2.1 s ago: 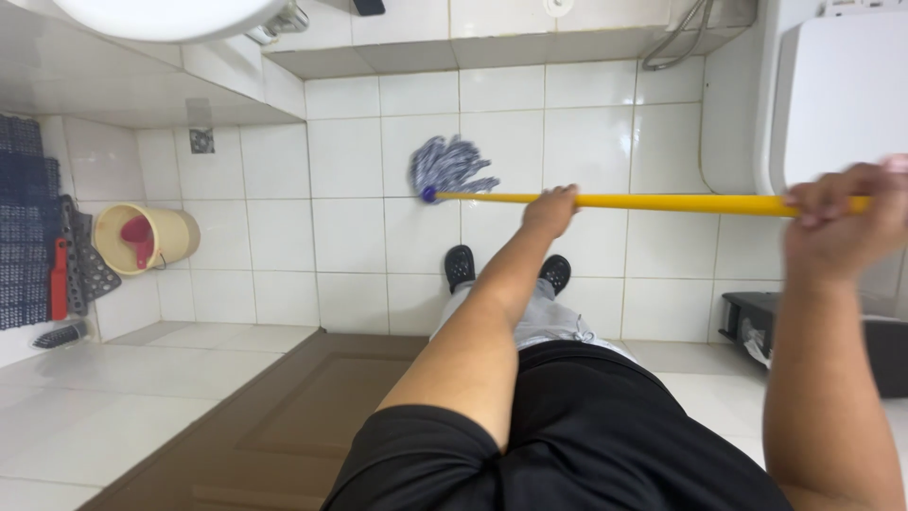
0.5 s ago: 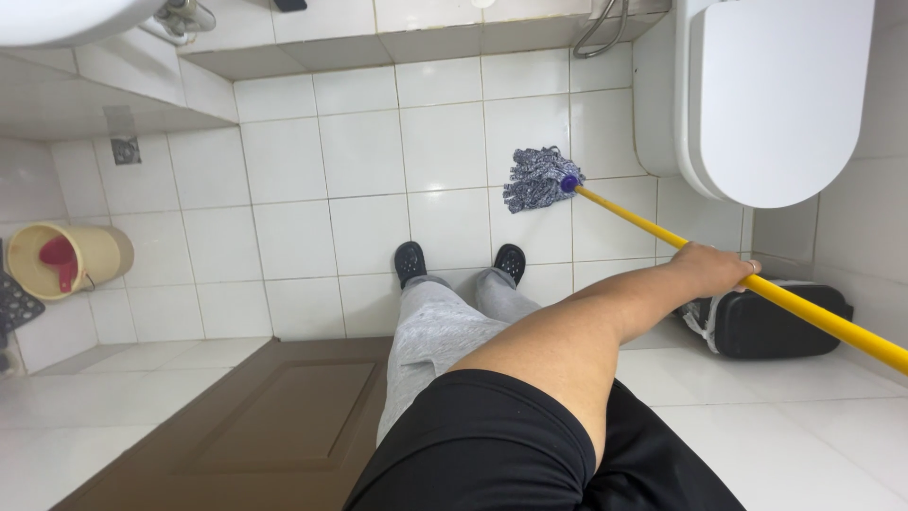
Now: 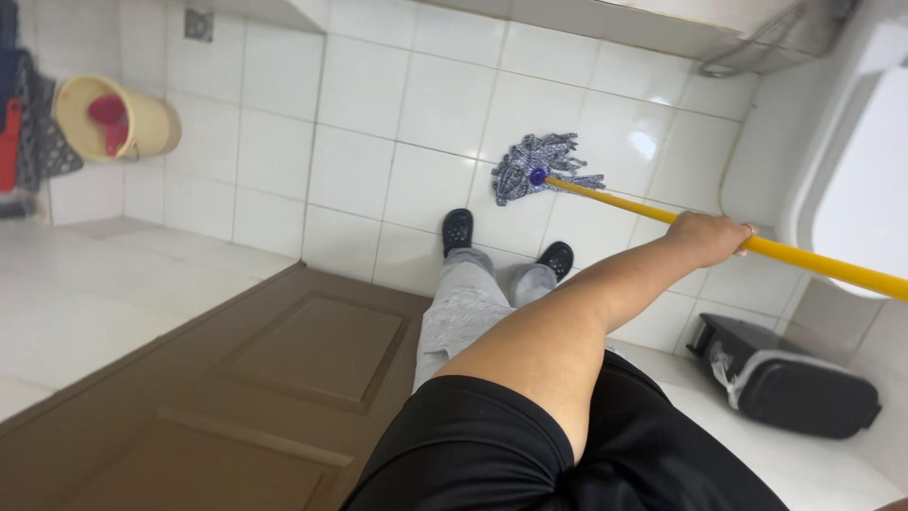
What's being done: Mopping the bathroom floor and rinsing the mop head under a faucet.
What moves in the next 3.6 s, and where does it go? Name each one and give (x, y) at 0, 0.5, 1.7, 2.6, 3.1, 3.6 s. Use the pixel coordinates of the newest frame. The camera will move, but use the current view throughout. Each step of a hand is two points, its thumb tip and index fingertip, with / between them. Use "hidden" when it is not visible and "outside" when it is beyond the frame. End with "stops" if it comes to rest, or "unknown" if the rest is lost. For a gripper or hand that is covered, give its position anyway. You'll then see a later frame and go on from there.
string mop with yellow handle: (660, 216) (429, 189) (702, 238) (499, 126) (710, 155) (796, 182)
left hand: (740, 251)/(745, 242) (486, 191)/(486, 174) (760, 286)/(764, 283) (498, 135)/(487, 117) (787, 187)/(779, 157) (893, 228)/(896, 205)

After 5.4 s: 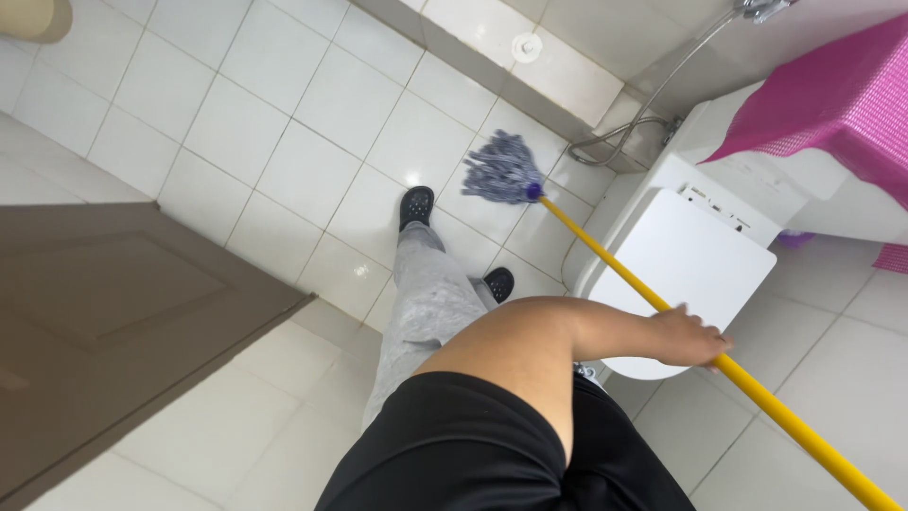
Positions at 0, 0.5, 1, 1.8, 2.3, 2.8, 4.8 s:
string mop with yellow handle: (655, 301) (647, 265) (444, 201) (431, 234) (615, 332) (474, 248) (379, 293)
left hand: (711, 366)/(716, 341) (725, 319)/(728, 296) (509, 222)/(509, 199) (492, 250)/(494, 228) (700, 388)/(701, 384) (527, 276)/(536, 256) (353, 234)/(335, 240)

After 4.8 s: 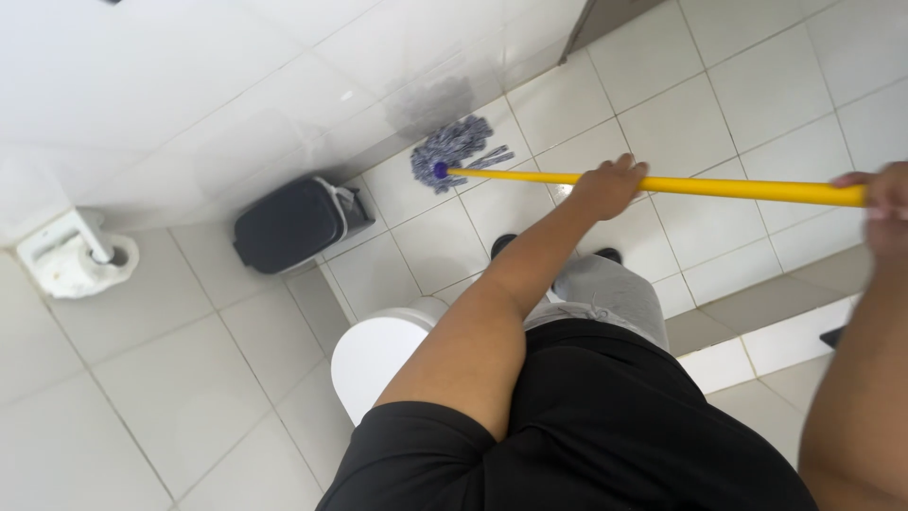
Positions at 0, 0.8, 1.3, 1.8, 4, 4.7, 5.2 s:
string mop with yellow handle: (570, 179) (753, 127) (822, 86) (564, 188) (558, 203) (560, 212) outside
left hand: (639, 193)/(645, 169) (815, 141)/(840, 119) outside (617, 175)/(622, 155) (614, 183)/(620, 163) (543, 220)/(538, 202) (857, 166)/(862, 151)

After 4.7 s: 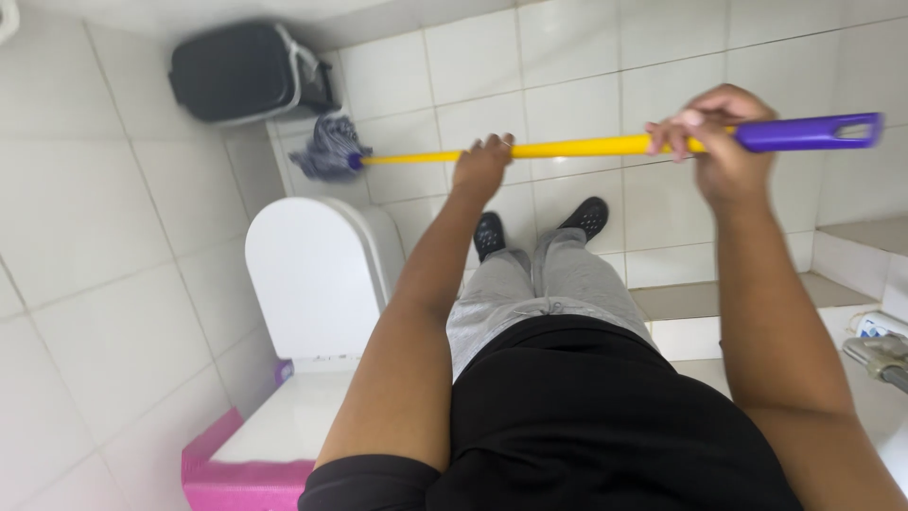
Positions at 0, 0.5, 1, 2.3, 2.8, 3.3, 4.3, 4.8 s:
string mop with yellow handle: (519, 150) (894, 192) outside (489, 209) (389, 190) (585, 205) (477, 234) (365, 245)
left hand: (506, 161)/(508, 140) (821, 189)/(832, 175) (876, 172)/(889, 163) (426, 234)/(421, 231) (303, 197)/(305, 179) (525, 207)/(515, 221) (426, 224)/(426, 234) (321, 225)/(300, 241)
right hand: (685, 115)/(686, 130) outside outside (235, 297)/(236, 273) unknown

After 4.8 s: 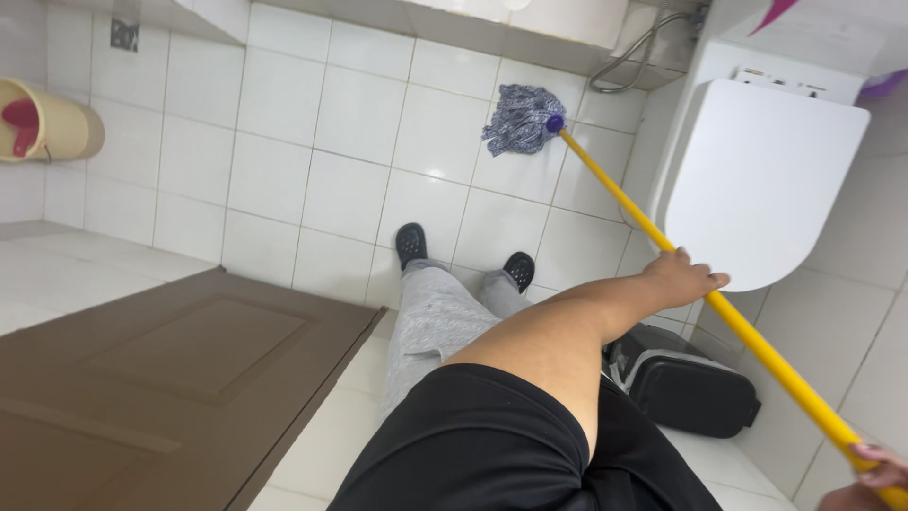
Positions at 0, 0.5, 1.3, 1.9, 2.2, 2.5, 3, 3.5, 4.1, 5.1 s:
string mop with yellow handle: (660, 240) (517, 144) (348, 210) (561, 233) (503, 207) (390, 152) (202, 121) (364, 179) (428, 240) (95, 93)
left hand: (692, 287)/(725, 281) (563, 170)/(580, 147) (360, 205)/(360, 188) (633, 242)/(622, 245) (556, 229)/(566, 212) (445, 164)/(457, 146) (268, 126)/(268, 110) (421, 182)/(428, 168) (489, 249)/(491, 247) (180, 105)/(179, 87)
right hand: outside/(899, 460) (773, 246)/(766, 263) (435, 189)/(437, 191) (856, 338)/(841, 335) (733, 298)/(724, 302) (552, 198)/(550, 203) (261, 150)/(261, 142) (526, 233)/(525, 224) (624, 313)/(622, 302) (123, 113)/(126, 113)

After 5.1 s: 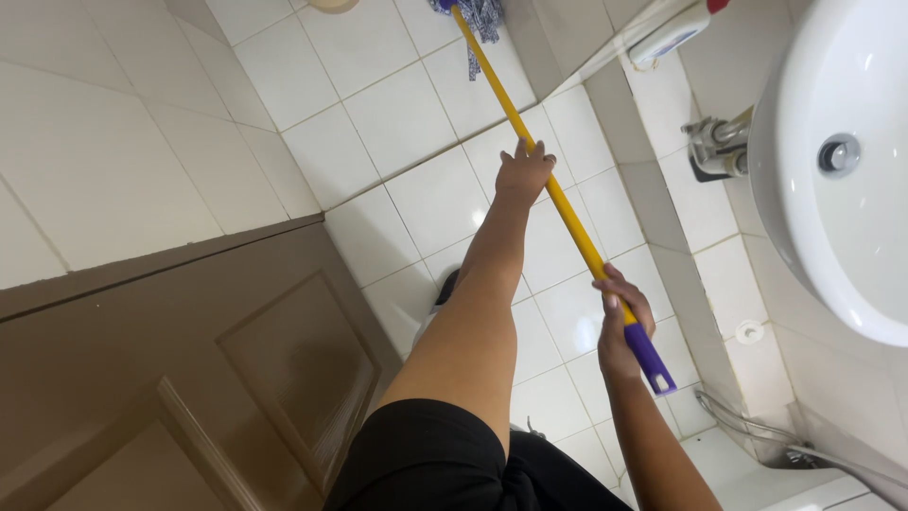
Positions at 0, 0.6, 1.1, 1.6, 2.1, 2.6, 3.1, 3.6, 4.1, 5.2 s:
string mop with yellow handle: (528, 142) (557, 290) (567, 391) (516, 387) (527, 335) (588, 268) (560, 228) (345, 185) (466, 218) (471, 221)
left hand: (537, 175)/(548, 159) (572, 314)/(581, 303) (567, 417)/(578, 402) (502, 363)/(503, 344) (521, 320)/(523, 296) (600, 315)/(613, 306) (594, 274)/(605, 257) (380, 203)/(385, 184) (499, 234)/(507, 218) (497, 246)/(505, 237)
right hand: (610, 295)/(605, 287) (631, 478)/(628, 471) outside (596, 502)/(588, 492) (645, 442)/(642, 433) (674, 484)/(674, 474) (691, 415)/(682, 404) (428, 303)/(421, 287) (566, 374)/(562, 374) (582, 360)/(576, 359)

